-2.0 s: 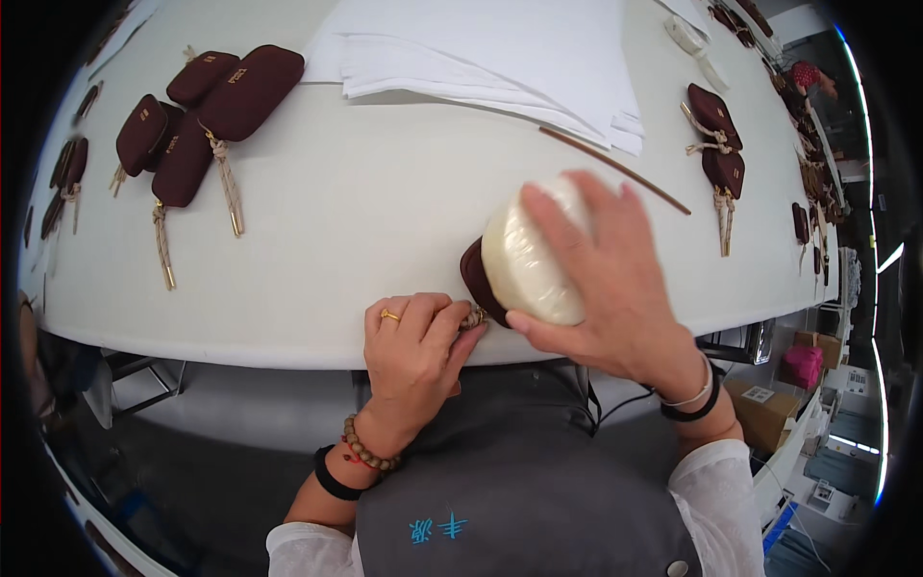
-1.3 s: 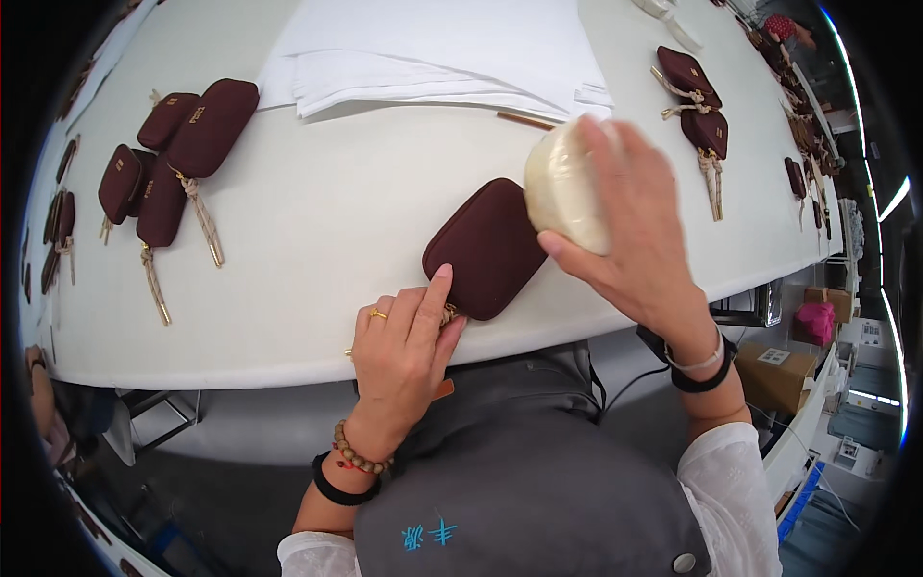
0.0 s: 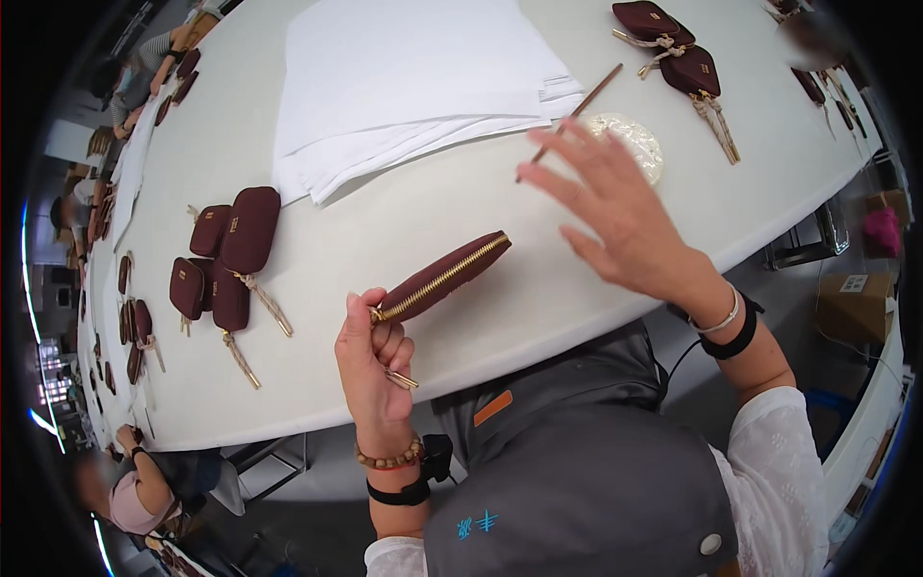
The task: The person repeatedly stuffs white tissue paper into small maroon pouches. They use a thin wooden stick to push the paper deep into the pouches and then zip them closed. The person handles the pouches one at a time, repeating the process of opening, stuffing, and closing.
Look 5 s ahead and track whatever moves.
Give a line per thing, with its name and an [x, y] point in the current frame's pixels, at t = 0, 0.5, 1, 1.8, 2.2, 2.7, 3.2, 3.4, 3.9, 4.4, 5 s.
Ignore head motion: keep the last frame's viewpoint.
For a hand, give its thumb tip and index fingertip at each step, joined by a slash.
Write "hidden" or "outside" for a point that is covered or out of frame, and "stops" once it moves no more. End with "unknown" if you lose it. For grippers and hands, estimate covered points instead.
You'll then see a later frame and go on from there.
maroon zip pouch: [444, 277] [483, 281] [499, 296] [494, 310] [482, 303] [442, 325] [469, 320] [493, 325] [176, 261] [204, 222] [204, 222]
left hand: [348, 298]/[382, 290] [394, 299]/[396, 258] [484, 333]/[427, 264] [513, 369]/[450, 280] [497, 352]/[407, 265] [402, 348]/[370, 299] [475, 368]/[432, 296] [498, 366]/[481, 277] [182, 294]/[104, 266] [226, 302]/[184, 260] [232, 246]/[209, 216]
right hand: [567, 223]/[529, 163] [533, 252]/[505, 244] [541, 239]/[509, 224] [539, 348]/[512, 232] [536, 304]/[520, 228] [540, 350]/[482, 285] [483, 369]/[448, 292] [519, 364]/[481, 281] [622, 244]/[607, 189] [624, 221]/[617, 153] [709, 96]/[706, 81]

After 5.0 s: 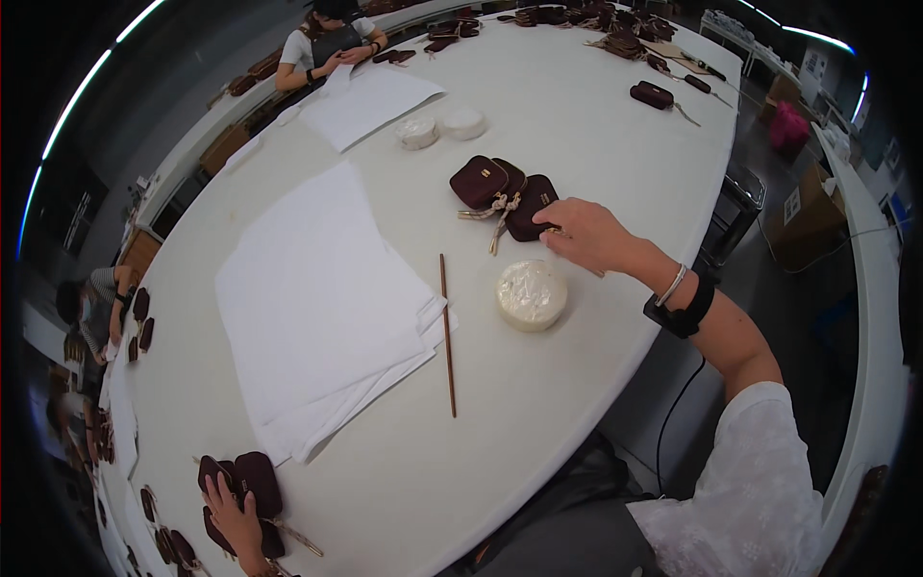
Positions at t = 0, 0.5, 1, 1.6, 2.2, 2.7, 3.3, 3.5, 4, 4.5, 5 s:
maroon zip pouch: [479, 182] [470, 185] [480, 462] [447, 485] [428, 497] [436, 502] [441, 514] [423, 503] [430, 510] [436, 508] [423, 506]
thin wooden stick: [448, 335] [448, 335] [448, 335] [446, 336] [477, 305] stops
left hand: [247, 496]/[219, 476] [406, 537]/[380, 510] [473, 459]/[445, 432] [446, 495]/[435, 488] [432, 539]/[428, 540] [432, 538]/[432, 532] [441, 518]/[431, 510] [389, 510]/[399, 489] [372, 510]/[416, 502] [385, 502]/[421, 484] [380, 499]/[402, 479]
right hand: [547, 237]/[541, 219] [501, 171]/[504, 164] [486, 415]/[479, 405] [471, 375]/[456, 370] [425, 470]/[438, 457] [446, 474]/[451, 461] [461, 530]/[469, 524] [453, 507]/[461, 506] [443, 496]/[443, 493] [438, 477]/[434, 486] [423, 467]/[414, 475]

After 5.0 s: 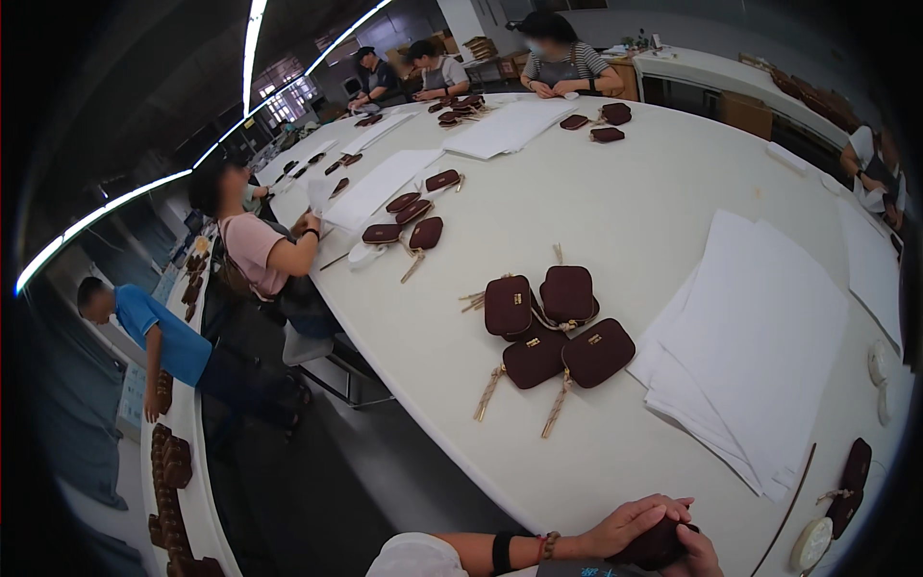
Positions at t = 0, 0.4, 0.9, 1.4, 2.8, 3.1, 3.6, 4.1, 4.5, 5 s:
maroon zip pouch: [652, 542] [647, 550] [647, 540] [650, 542] [671, 526] [675, 525] [688, 502] [685, 512] [697, 518] [691, 513]
left hand: [658, 510]/[678, 521] [657, 518]/[674, 534] [657, 502]/[670, 518] [662, 503]/[674, 520] [663, 490]/[688, 485] [667, 504]/[694, 486] [676, 498]/[696, 469] [680, 535]/[708, 508] [688, 489]/[716, 481] [692, 502]/[718, 478]
right hand: [680, 527]/[660, 513] [668, 544]/[645, 527] [651, 559]/[640, 533] [654, 572]/[645, 531] [640, 561]/[645, 528] [640, 555]/[646, 518] [676, 523]/[671, 490] [654, 534]/[662, 497] [662, 527]/[668, 501] [660, 535]/[663, 502]

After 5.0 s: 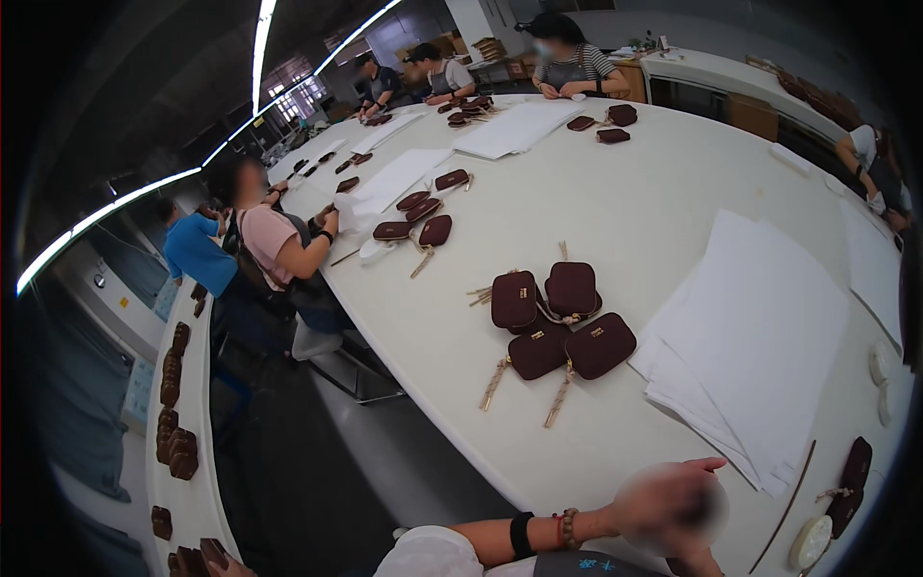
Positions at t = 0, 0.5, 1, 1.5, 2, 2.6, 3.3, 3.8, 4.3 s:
maroon zip pouch: [688, 503] [695, 492] [679, 506] [656, 535] [649, 537] [652, 545] [638, 552] [674, 510] [678, 505]
left hand: [689, 491]/[715, 468] [678, 468]/[700, 471] [671, 468]/[700, 463] [662, 507]/[682, 523] [664, 507]/[683, 522] [659, 521]/[683, 535] [660, 522]/[674, 542] [661, 502]/[683, 491] [667, 509]/[690, 493]
right hand: [658, 525]/[661, 493] [710, 516]/[703, 472] [679, 516]/[676, 489] [671, 539]/[652, 516] [651, 555]/[642, 524] [647, 561]/[644, 522] [620, 567]/[616, 543] [670, 519]/[664, 490] [654, 527]/[657, 495]

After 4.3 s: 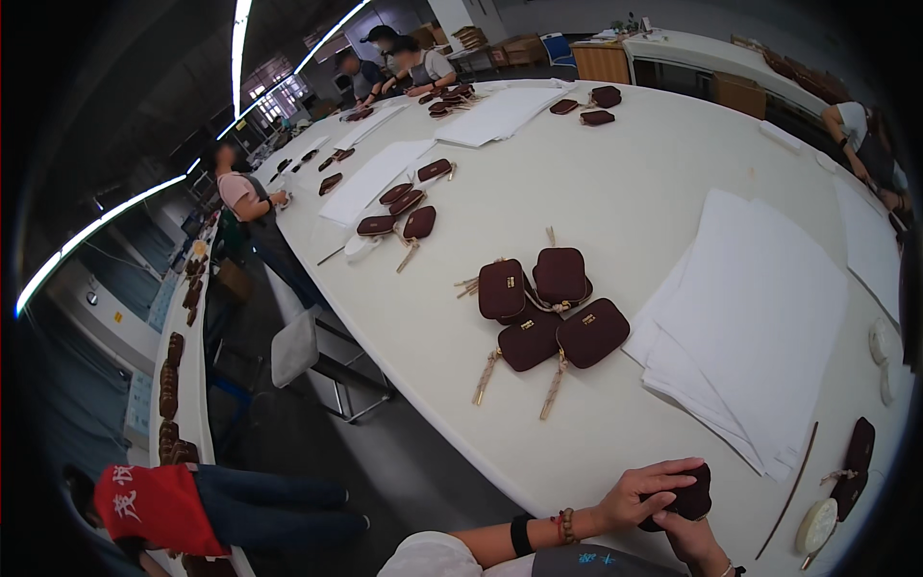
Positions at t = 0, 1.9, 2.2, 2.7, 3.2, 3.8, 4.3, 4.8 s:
maroon zip pouch: [681, 495] [667, 478] [692, 468] [663, 516] [672, 532] [644, 532] [619, 526] [637, 517]
white tissue paper sheet: [741, 320] [741, 320] [741, 320] [741, 320] [741, 320] [741, 320] [754, 326] [776, 314]
left hand: [670, 500]/[693, 482] [646, 438]/[673, 432] [654, 453]/[677, 435] [662, 502]/[678, 506] [687, 503]/[700, 500] [655, 537]/[680, 501] [617, 516]/[616, 501] [625, 501]/[625, 500]
right hand: [658, 518]/[659, 485] [660, 491]/[655, 468] [709, 473]/[695, 450] [667, 526]/[645, 510] [695, 513]/[677, 491] [639, 524]/[631, 519] [723, 398]/[741, 386] [741, 388]/[743, 391]

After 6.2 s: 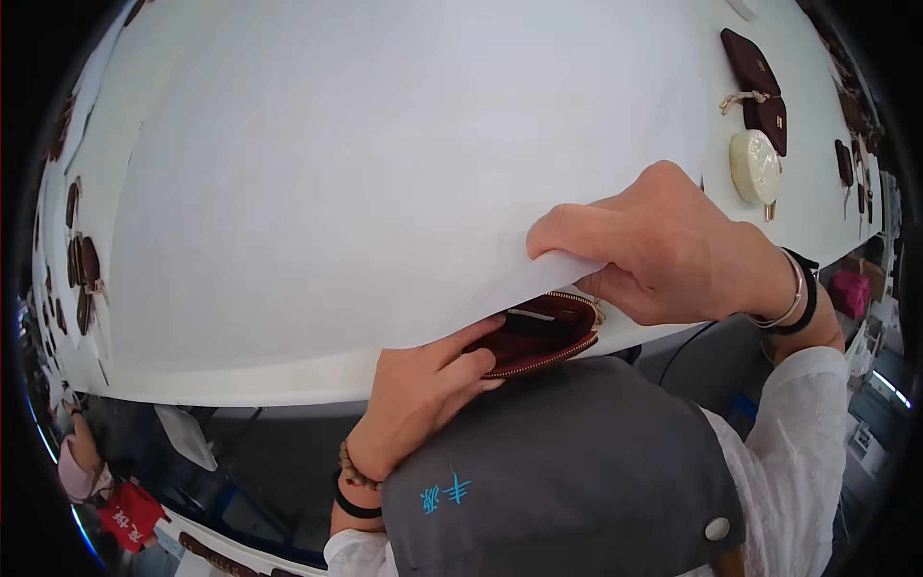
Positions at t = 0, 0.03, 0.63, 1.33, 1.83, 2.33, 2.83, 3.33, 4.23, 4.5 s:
maroon zip pouch: [534, 335] [532, 332] [527, 358] [540, 371] [516, 353] [517, 362] [509, 360] [486, 343] [450, 320] [415, 253]
white tissue paper sheet: [397, 173] [392, 169] [443, 184] [486, 171] [445, 161] [491, 167] [481, 188] [470, 182] [478, 155] [531, 138]
left hand: [492, 380]/[485, 367] [493, 377]/[486, 363] [488, 364]/[490, 347] [524, 375]/[520, 355] [505, 352]/[507, 338] [507, 356]/[503, 336] [520, 364]/[518, 340] [498, 355]/[493, 323] [440, 305]/[396, 246] [476, 314]/[413, 235]
right hand: [583, 257]/[561, 232] [580, 244]/[557, 220] [538, 342]/[559, 334] [525, 369]/[536, 354] [536, 297]/[491, 278] [515, 317]/[508, 312] [535, 360]/[518, 372] [533, 364]/[493, 358] [487, 252]/[424, 285] [464, 160]/[378, 224]

